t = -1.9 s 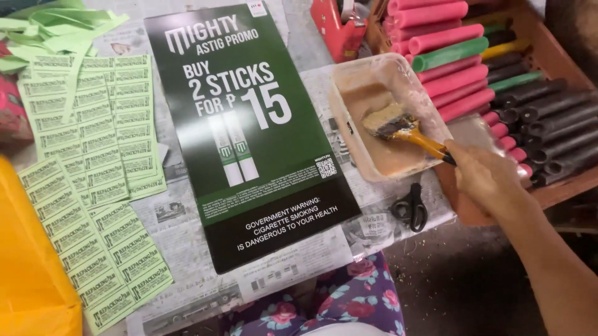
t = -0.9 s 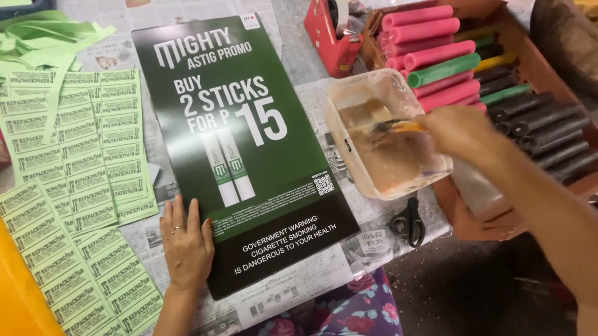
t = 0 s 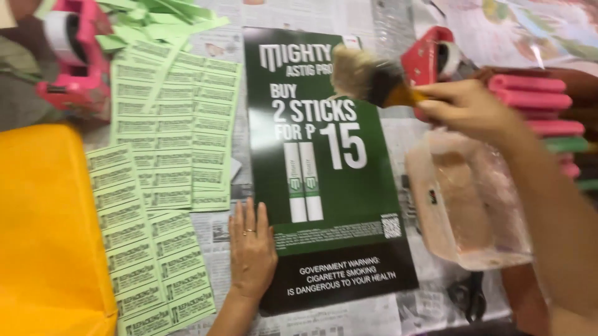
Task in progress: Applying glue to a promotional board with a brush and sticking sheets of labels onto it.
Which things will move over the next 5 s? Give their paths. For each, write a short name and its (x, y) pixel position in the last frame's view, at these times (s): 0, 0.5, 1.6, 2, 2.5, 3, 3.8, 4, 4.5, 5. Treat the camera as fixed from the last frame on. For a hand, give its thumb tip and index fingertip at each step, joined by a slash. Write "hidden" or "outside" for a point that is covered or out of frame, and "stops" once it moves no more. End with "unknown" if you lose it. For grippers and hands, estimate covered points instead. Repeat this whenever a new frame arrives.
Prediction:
wide paintbrush with yellow handle: (391, 86) (323, 90) (269, 51) (307, 141) (311, 76) (325, 52) (340, 67) (324, 89) (334, 119) (282, 111)
right hand: (424, 106)/(411, 91) (352, 96)/(350, 104) (282, 76)/(280, 80) (339, 161)/(323, 141) (334, 80)/(327, 88) (337, 77)/(338, 72) (360, 94)/(354, 87) (344, 114)/(339, 99) (350, 145)/(347, 124) (301, 127)/(298, 126)

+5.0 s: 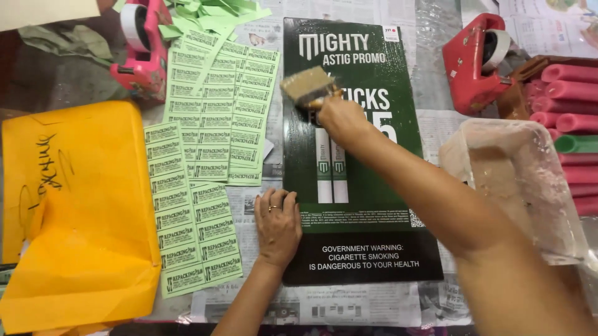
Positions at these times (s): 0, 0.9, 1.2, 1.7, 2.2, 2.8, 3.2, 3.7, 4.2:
wide paintbrush with yellow handle: (320, 97) (518, 197) (557, 185) (585, 183) (381, 138) (392, 207) (409, 172) (429, 280) (345, 244)
left hand: (295, 206)/(294, 195) (291, 221)/(299, 211) (277, 261)/(280, 237) (291, 275)/(286, 249) (298, 279)/(290, 255) (299, 284)/(290, 256) (302, 284)/(291, 254) (302, 283)/(289, 255) (298, 281)/(287, 260)
right hand: (336, 113)/(333, 113) (539, 226)/(540, 224) (583, 217)/(572, 217) outside/(597, 193) (393, 166)/(394, 147) (410, 248)/(398, 221) (432, 211)/(422, 180) (476, 331)/(448, 294) (379, 267)/(363, 245)

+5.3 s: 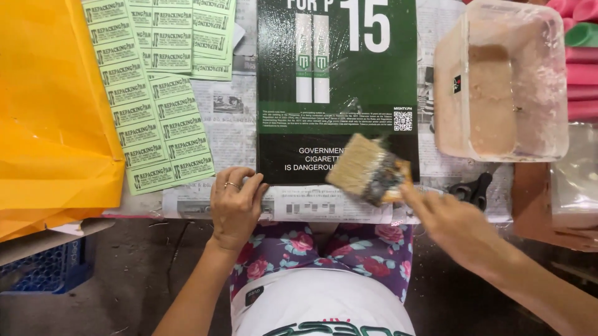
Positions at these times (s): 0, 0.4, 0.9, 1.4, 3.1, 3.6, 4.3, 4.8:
wide paintbrush with yellow handle: (385, 181) (376, 152) (382, 116) (405, 182) (514, 119) stops
green sheet of printed labels: (211, 28) (211, 28) (211, 28) (211, 28) (211, 28) (211, 28) outside outside
left hand: (266, 181)/(260, 178) (267, 182)/(262, 177) (272, 182)/(266, 178) (272, 182)/(267, 177) (187, 120)/(180, 128) (233, 60)/(214, 51) (211, 50)/(214, 59) (198, 36)/(192, 39)
right hand: (427, 208)/(404, 188) (415, 183)/(400, 159) (401, 140)/(394, 148) (433, 209)/(426, 214) unknown

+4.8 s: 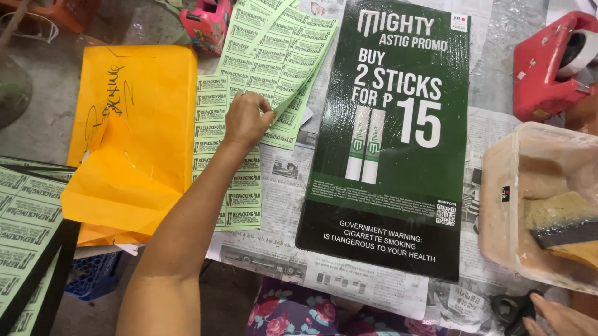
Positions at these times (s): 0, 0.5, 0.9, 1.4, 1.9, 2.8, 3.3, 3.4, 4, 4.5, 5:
green sheet of printed labels: (292, 65) (280, 67) (245, 28) (230, 34) (246, 179) (411, 33) (405, 39) (405, 39) (402, 40) (402, 43) (406, 39)
left hand: (275, 114)/(270, 117) (260, 87)/(254, 93) outside/(208, 16) outside/(154, 4) unknown
right hand: (531, 318)/(536, 291) (519, 314)/(524, 288) (498, 302)/(502, 280) (399, 219)/(383, 198) (336, 158)/(334, 141) (459, 34)/(467, 24) (451, 36)/(473, 16) (452, 34)/(480, 13) (402, 36)/(421, 16) (401, 40)/(421, 19) (377, 58)/(394, 28)

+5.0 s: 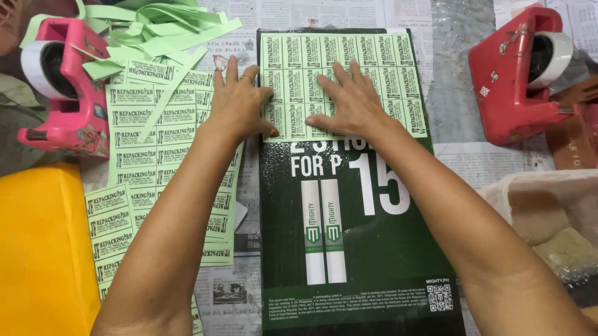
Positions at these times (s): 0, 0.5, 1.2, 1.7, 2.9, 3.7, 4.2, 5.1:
green sheet of printed labels: (221, 201) (221, 201) (221, 201) (201, 189) outside (343, 286) (358, 221) (359, 218)
left hand: (279, 134)/(272, 101) (261, 130)/(257, 98) (187, 255)/(198, 237) (229, 229)/(223, 227) outside (241, 320)/(195, 267) (280, 259)/(248, 214) (355, 160)/(339, 130)
right hand: (310, 118)/(322, 72) (415, 131)/(415, 95) outside outside outside/(258, 309) (411, 208)/(417, 196) (409, 167)/(416, 148) (352, 217)/(360, 188)

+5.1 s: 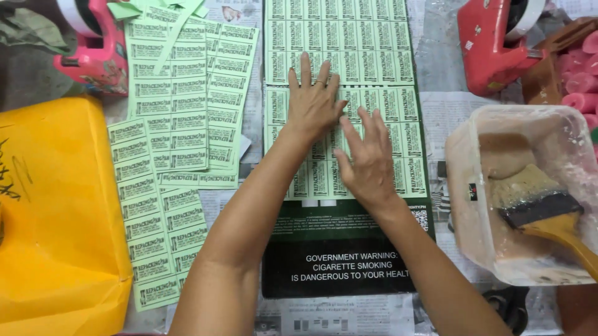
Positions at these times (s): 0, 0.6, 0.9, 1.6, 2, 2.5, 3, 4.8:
green sheet of printed labels: (344, 143) (340, 142) (340, 142) (338, 142) (341, 141) (340, 141) (340, 143) (332, 144)
left hand: (345, 101)/(332, 75) (269, 108)/(272, 85) (307, 139)/(296, 112) (311, 139)/(298, 112) (307, 139)/(281, 101) (305, 138)/(278, 101) (299, 149)/(280, 104) (233, 329)/(234, 291)
right hand: (339, 146)/(345, 115) (359, 142)/(370, 116) (351, 141)/(369, 115) (365, 117)/(388, 99) (367, 114)/(386, 98) (366, 114)/(384, 98) (368, 115)/(385, 97) (360, 82)/(388, 62)

